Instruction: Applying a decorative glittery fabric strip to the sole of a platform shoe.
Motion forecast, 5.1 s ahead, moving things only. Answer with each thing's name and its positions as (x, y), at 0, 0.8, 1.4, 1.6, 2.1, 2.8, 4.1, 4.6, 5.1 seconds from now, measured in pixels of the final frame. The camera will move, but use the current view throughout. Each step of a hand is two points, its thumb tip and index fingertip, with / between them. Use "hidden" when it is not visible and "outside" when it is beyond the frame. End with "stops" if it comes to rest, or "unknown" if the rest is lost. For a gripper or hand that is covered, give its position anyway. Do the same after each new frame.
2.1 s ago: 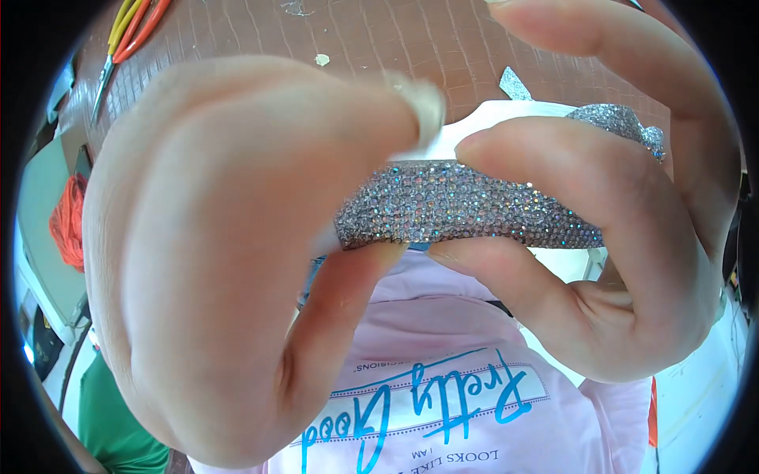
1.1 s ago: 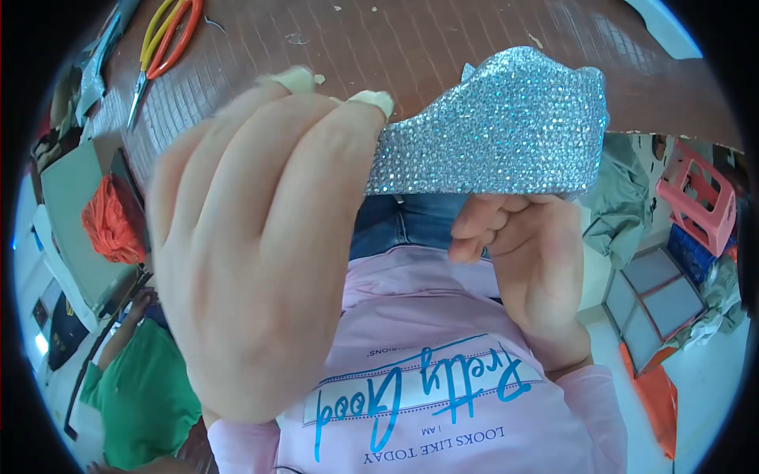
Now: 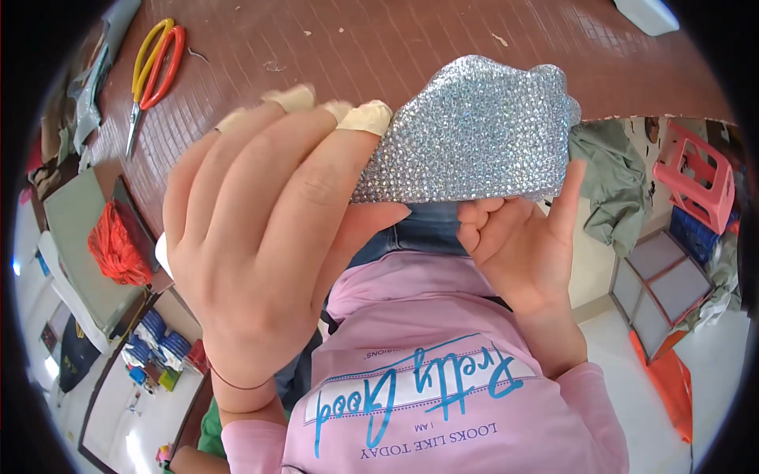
white platform shoe sole: (379, 166) (407, 144) (395, 149) (438, 117) (332, 221) (350, 206) (303, 211) (311, 216) (283, 201)
glittery rhinestone fabric strip: (480, 140) (482, 173) (470, 167) (486, 159) (398, 252) (383, 252) (360, 226) (367, 239) (364, 243)
left hand: (396, 208)/(365, 131) (399, 228)/(348, 168) (393, 246)/(374, 187) (402, 257)/(374, 212) (332, 280)/(258, 250) (331, 287)/(265, 246) (294, 236)/(239, 223) (303, 228)/(242, 213) (299, 210)/(242, 178)
right hand: (577, 171)/(492, 163) (562, 172)/(514, 138) (552, 177)/(505, 157) (545, 261)/(501, 289) (454, 243)/(442, 200) (451, 265)/(423, 250) (383, 202)/(369, 193) (386, 204)/(364, 182) (366, 222)/(316, 205)

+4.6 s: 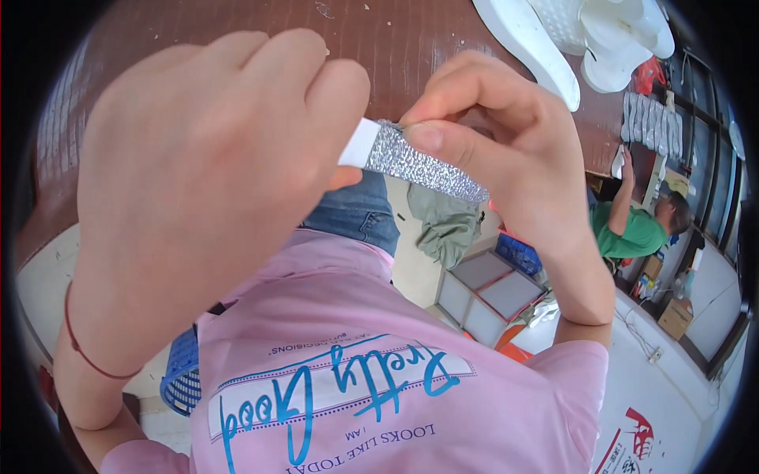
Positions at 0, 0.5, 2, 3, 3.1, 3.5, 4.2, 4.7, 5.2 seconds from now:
white platform shoe sole: (358, 142) (347, 118) (318, 92) (333, 102) (334, 97) (351, 120) (320, 104) (308, 94) (286, 91)
glittery rhinestone fabric strip: (427, 168) (434, 168) (433, 116) (472, 125) (462, 119) (433, 138) (415, 123) (404, 116) (394, 116)
left hand: (331, 153)/(319, 104) (306, 141)/(316, 76) (317, 206)/(282, 144) (387, 193)/(360, 151) (378, 188)/(349, 154) (375, 193)/(357, 172) (337, 167)/(319, 153) (333, 161)/(317, 142) (322, 166)/(307, 147)
right hand: (421, 153)/(415, 132) (433, 155)/(419, 128) (423, 104)/(397, 20) (434, 138)/(393, 37) (430, 142)/(393, 42) (432, 162)/(426, 69) (414, 148)/(406, 55) (428, 127)/(400, 51) (411, 136)/(366, 49)

